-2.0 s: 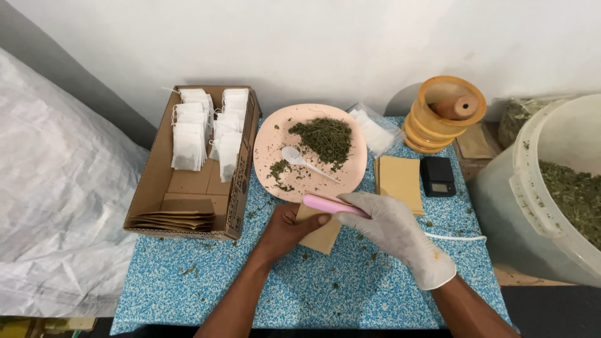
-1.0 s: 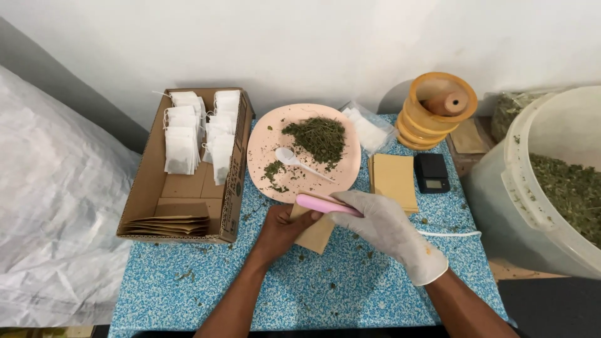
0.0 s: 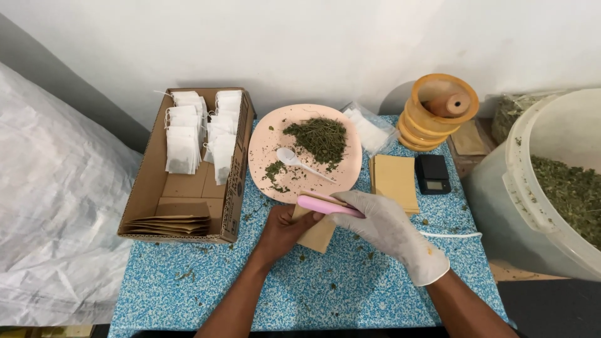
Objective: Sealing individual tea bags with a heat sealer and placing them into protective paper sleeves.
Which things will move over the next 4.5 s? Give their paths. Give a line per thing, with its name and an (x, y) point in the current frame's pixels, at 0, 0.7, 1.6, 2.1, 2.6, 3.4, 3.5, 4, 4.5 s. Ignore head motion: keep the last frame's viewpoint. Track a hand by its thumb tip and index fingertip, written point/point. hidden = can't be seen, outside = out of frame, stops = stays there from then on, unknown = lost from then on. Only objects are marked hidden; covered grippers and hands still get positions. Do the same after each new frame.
pink heat sealer: (338, 207) (338, 208) (337, 210) (338, 210) (338, 209) (337, 211) (337, 211) (362, 199) (350, 245)
brown paper sleeve: (315, 228) (316, 230) (316, 231) (317, 232) (317, 231) (316, 231) (315, 231) (302, 213) (285, 196)
left hand: (320, 211)/(314, 233) (317, 214)/(314, 230) (322, 212)/(312, 238) (322, 211)/(312, 239) (316, 213)/(306, 240) (320, 211)/(310, 241) (321, 211)/(310, 241) (303, 197)/(296, 229) (282, 192)/(276, 213)
right hand: (327, 220)/(330, 196) (327, 220)/(329, 199) (330, 218)/(329, 205) (330, 218)/(327, 208) (332, 217)/(331, 205) (331, 219)/(328, 209) (331, 220)/(328, 209) (355, 210)/(358, 187) (343, 264)/(343, 233)

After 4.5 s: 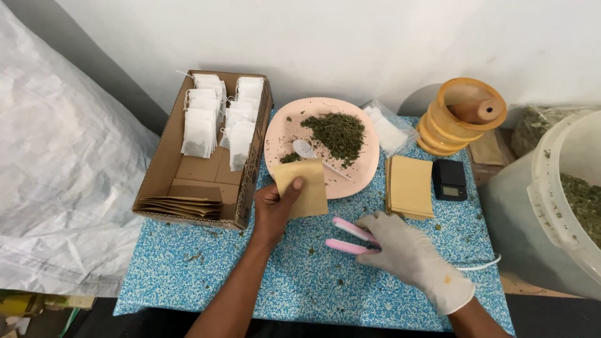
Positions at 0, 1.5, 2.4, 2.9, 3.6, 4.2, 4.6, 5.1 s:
pink heat sealer: (362, 243) (374, 234) stops
brown paper sleeve: (301, 188) (315, 192) (347, 212) (231, 154) (195, 174) (194, 190) (199, 196) hidden
left hand: (299, 184)/(290, 204) (319, 190)/(315, 183) (337, 212)/(345, 204) (231, 154)/(238, 142) (188, 181)/(197, 174) (186, 192)/(195, 188) (192, 195)/(194, 193) (230, 154)/(214, 156)
right hand: (354, 261)/(355, 231) (347, 212)/(345, 199) (355, 207)/(352, 198) (350, 242)/(361, 214) (363, 250)/(367, 220) (374, 245)/(381, 210) (376, 245)/(382, 209) (327, 259)/(328, 260)

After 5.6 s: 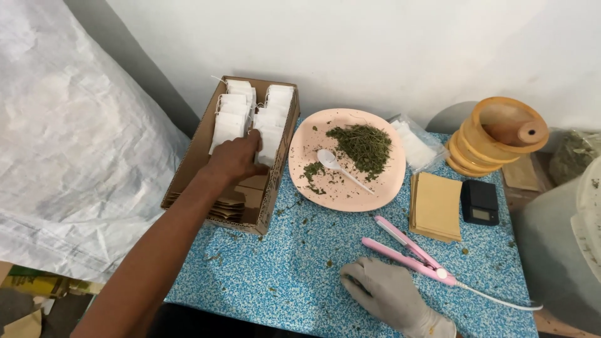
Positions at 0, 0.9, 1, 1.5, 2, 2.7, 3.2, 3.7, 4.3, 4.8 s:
white tea bag: (269, 147) (269, 147) (269, 147) (266, 145) (267, 144) (252, 114) (325, 157) (388, 211) (374, 222) (374, 220)
left hand: (270, 173)/(256, 153) (272, 154)/(258, 152) (267, 152)/(257, 152) (252, 148)/(252, 121) (254, 145)/(252, 144) (236, 119)/(238, 121) (298, 166)/(303, 164) (351, 212)/(358, 212) (355, 210)/(356, 184) (353, 210)/(349, 184)
right hand: (343, 279)/(342, 276) (344, 277)/(342, 272) (345, 277)/(341, 273) (344, 276)/(341, 272) (345, 276)/(341, 271) (344, 277)/(342, 273) (385, 213)/(379, 195) (383, 202)/(383, 198) (370, 213)/(369, 210) (363, 212)/(361, 211)

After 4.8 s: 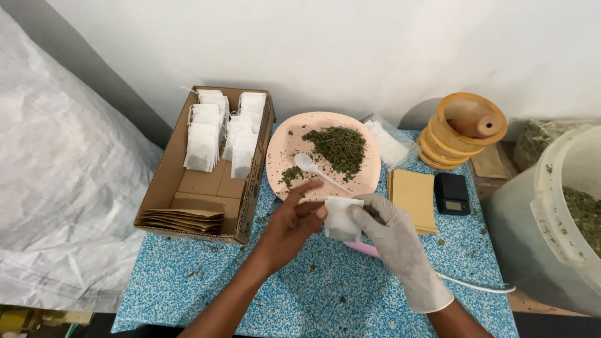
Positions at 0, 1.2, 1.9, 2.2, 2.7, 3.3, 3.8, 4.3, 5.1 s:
pink heat sealer: (367, 249) (367, 249) (367, 249) (367, 249) (380, 249) (376, 249) (381, 231) (360, 222) (368, 215)
white tea bag: (343, 219) (342, 225) (338, 230) (339, 233) (323, 210) (321, 211) (326, 215) (337, 229) (338, 228)
left hand: (328, 210)/(324, 185) (341, 233)/(336, 186) (335, 234)/(332, 183) (338, 232)/(334, 183) (320, 217)/(315, 169) (319, 217)/(315, 168) (322, 223)/(321, 174) (330, 230)/(331, 182) (332, 230)/(332, 182)
right hand: (338, 211)/(337, 210) (338, 214)/(336, 213) (340, 222)/(336, 215) (338, 223)/(334, 211) (369, 262)/(384, 235) (376, 263)/(386, 234) (391, 246)/(391, 233) (356, 237)/(351, 210) (348, 234)/(347, 210)

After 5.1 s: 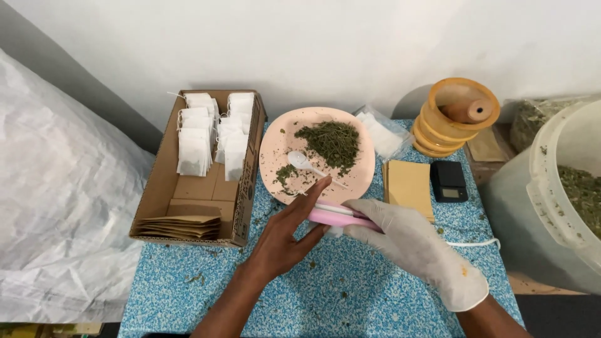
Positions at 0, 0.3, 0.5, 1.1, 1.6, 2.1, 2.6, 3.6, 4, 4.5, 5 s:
white tea bag: (332, 226) (332, 227) (333, 227) (329, 226) (327, 209) (328, 210) (328, 213) (334, 219) (328, 212) (327, 221) (325, 227)
left hand: (327, 228)/(322, 181) (327, 229)/(322, 181) (327, 229)/(321, 181) (327, 229)/(320, 178) (321, 219)/(312, 176) (323, 222)/(307, 175) (322, 224)/(326, 209) (321, 228)/(336, 214) (326, 226)/(297, 163) (331, 225)/(333, 217) (325, 226)/(333, 222)
right hand: (343, 231)/(342, 207) (343, 231)/(339, 210) (345, 229)/(340, 210) (345, 229)/(343, 218) (346, 232)/(342, 222) (347, 232)/(343, 222) (346, 233)/(345, 229) (345, 238)/(349, 236) (344, 233)/(345, 230) (348, 227)/(347, 211) (347, 227)/(340, 217)

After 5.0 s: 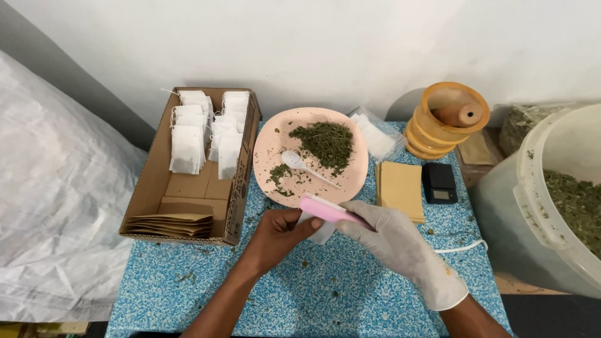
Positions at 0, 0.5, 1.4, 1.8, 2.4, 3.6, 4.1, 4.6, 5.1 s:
pink heat sealer: (339, 213) (337, 207) (344, 201) (344, 202) (343, 201) (350, 197) (349, 199) stops
white tea bag: (318, 225) (317, 220) (325, 212) (324, 212) (323, 209) (326, 204) (328, 207) (325, 209) (326, 211)
left hand: (318, 224)/(326, 221) (325, 207)/(322, 229) (332, 204)/(336, 209) (328, 201)/(332, 205) (331, 207)/(335, 204) (336, 220)/(343, 206) (322, 201)/(335, 209) (329, 206)/(335, 210) (324, 207)/(333, 206)
right hand: (340, 226)/(333, 216) (337, 221)/(338, 200) (341, 215)/(345, 191) (342, 214)/(347, 191) (342, 215)/(344, 190) (349, 209)/(352, 182) (351, 211)/(353, 185) (344, 214)/(346, 195) (343, 211)/(345, 198)

